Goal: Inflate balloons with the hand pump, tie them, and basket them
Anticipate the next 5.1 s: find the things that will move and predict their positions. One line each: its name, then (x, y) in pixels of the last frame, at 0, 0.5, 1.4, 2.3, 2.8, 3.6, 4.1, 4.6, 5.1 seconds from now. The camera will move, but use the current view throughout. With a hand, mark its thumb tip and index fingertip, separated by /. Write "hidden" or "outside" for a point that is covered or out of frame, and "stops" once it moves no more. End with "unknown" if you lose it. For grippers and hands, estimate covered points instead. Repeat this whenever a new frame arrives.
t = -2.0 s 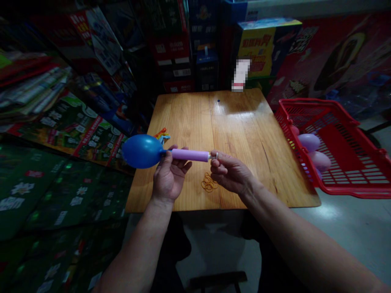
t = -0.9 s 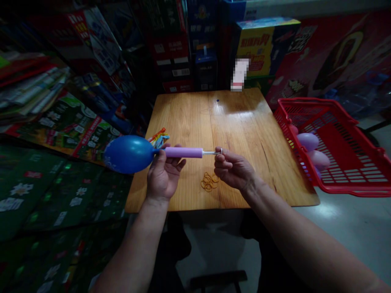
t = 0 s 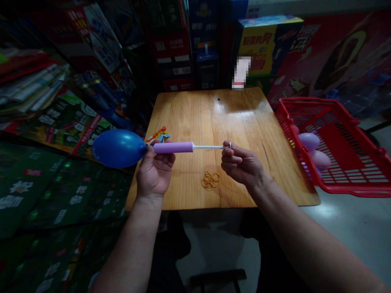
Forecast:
dark blue patterned balloon: (119, 148) (119, 148) (138, 145) (138, 145) (127, 152) (134, 144) (137, 144) (143, 144) (144, 147)
purple hand pump: (173, 147) (174, 148) (188, 151) (190, 153) (181, 151) (187, 151) (187, 150) (190, 151) (190, 153)
left hand: (153, 147)/(160, 141) (153, 146)/(160, 141) (165, 149)/(172, 144) (168, 151)/(174, 145) (160, 149)/(166, 143) (164, 149)/(171, 143) (165, 148)/(172, 144) (169, 149)/(175, 144) (171, 150)/(176, 146)
right hand: (226, 147)/(225, 145) (226, 147)/(224, 144) (219, 151)/(217, 149) (216, 154)/(214, 152) (221, 149)/(220, 147) (220, 150)/(217, 148) (221, 149)/(218, 147) (219, 152)/(216, 150) (216, 153)/(213, 151)

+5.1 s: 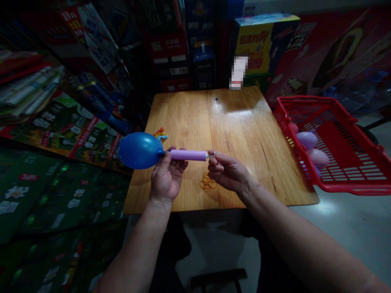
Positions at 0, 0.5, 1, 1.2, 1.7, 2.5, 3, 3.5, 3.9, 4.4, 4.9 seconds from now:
dark blue patterned balloon: (141, 151) (130, 148) (139, 144) (133, 150) (109, 145) (126, 146) (136, 147) (156, 156) (150, 222) outside outside
purple hand pump: (188, 155) (186, 155) (192, 158) (193, 159) (192, 159) (193, 151) (189, 153) (186, 159) (184, 163) stops
left hand: (168, 153)/(174, 148) (163, 152)/(169, 146) (172, 152)/(177, 147) (174, 152)/(176, 147) (154, 147)/(157, 142) (160, 152)/(161, 146) (162, 154)/(163, 151) (186, 166)/(189, 161) (190, 219)/(193, 212) outside outside
right hand: (214, 155)/(211, 153) (216, 154)/(213, 152) (206, 155)/(203, 157) (205, 157)/(204, 159) (205, 157)/(204, 160) (199, 157)/(199, 152) (196, 157)/(197, 149) (190, 173)/(194, 176) (197, 238)/(203, 237) outside outside

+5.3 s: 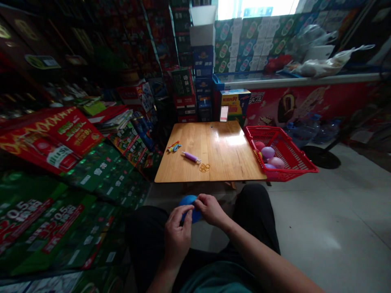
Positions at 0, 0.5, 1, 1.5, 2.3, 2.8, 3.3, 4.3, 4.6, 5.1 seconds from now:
dark blue patterned balloon: (191, 208) (190, 207) (184, 191) (179, 186) (187, 176) (192, 178) (192, 172) (187, 182) stops
yellow rubber band: hidden hidden hidden (200, 163) (192, 158) (194, 158) (191, 159) (193, 163) (192, 164) (189, 162)
left hand: (191, 213)/(193, 205) (191, 199)/(195, 193) (186, 184)/(189, 184) (179, 176)/(181, 176) (187, 161)/(188, 162) (192, 162)/(191, 161) (189, 157)/(188, 156) (193, 164)/(194, 167) (192, 167)/(192, 168) (190, 165)/(190, 166)
right hand: (196, 201)/(198, 208) (194, 193)/(196, 199) (192, 178)/(194, 184) (202, 164)/(202, 165) (195, 158)/(195, 161) (194, 157)/(196, 160) (191, 160)/(194, 162) (194, 165)/(196, 166) (193, 166)/(194, 167) (189, 164)/(190, 166)

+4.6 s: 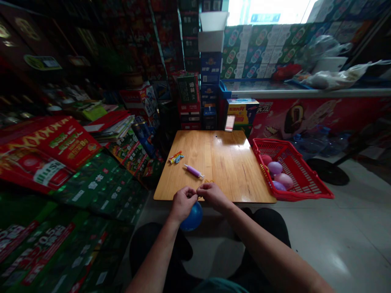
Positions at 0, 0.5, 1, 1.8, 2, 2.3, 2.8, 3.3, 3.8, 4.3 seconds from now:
dark blue patterned balloon: (192, 216) (190, 215) (192, 214) (193, 210) (193, 204) (193, 205) (194, 206) (193, 207) (190, 216) (194, 216)
left hand: (198, 195)/(197, 196) (196, 193)/(196, 192) (192, 195)/(190, 193) (194, 190)/(191, 188) (195, 190)/(194, 187) (195, 188)/(194, 187) (198, 193)/(201, 191) (199, 194)/(201, 195) (200, 198)/(203, 194) (197, 195)/(196, 194)

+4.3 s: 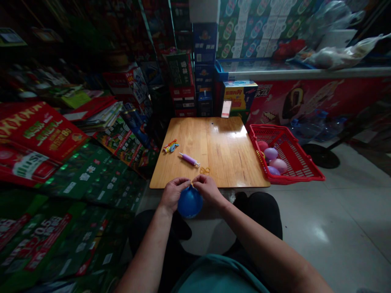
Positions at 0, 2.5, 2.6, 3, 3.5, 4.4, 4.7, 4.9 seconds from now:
dark blue patterned balloon: (190, 202) (266, 155) (267, 155) (267, 158) stops
left hand: (191, 182)/(190, 181) (283, 156)/(283, 150) (282, 156)/(282, 150) (272, 162)/(270, 155) (237, 175)/(234, 169) (174, 147)/(173, 148) (173, 146)/(173, 147) (174, 142)/(174, 143)
right hand: (194, 184)/(194, 185) (288, 151)/(285, 154) unknown

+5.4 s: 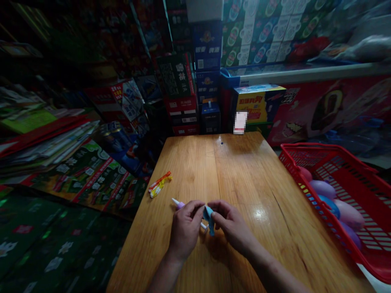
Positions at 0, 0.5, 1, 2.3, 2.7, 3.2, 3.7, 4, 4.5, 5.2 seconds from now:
light blue uninflated balloon: (209, 217) (211, 214) (207, 208) (203, 204) (205, 203) (196, 206) (202, 206) (201, 204) (197, 202) (203, 207)
left hand: (205, 208)/(207, 207) (208, 207)/(210, 210) (205, 206)/(204, 204) (197, 203)/(196, 203) (199, 205)/(199, 206) (189, 203)/(188, 203) (194, 203)/(194, 204) (194, 203)/(193, 205) (184, 200)/(182, 202) (193, 204)/(192, 207)
right hand: (210, 213)/(207, 209) (212, 208)/(211, 211) (216, 209)/(213, 208) (224, 205)/(222, 201) (220, 202)/(219, 202) (221, 201)/(217, 203) (211, 212)/(210, 208) (216, 207)/(215, 205) (224, 202)/(224, 203) (221, 211)/(221, 210)

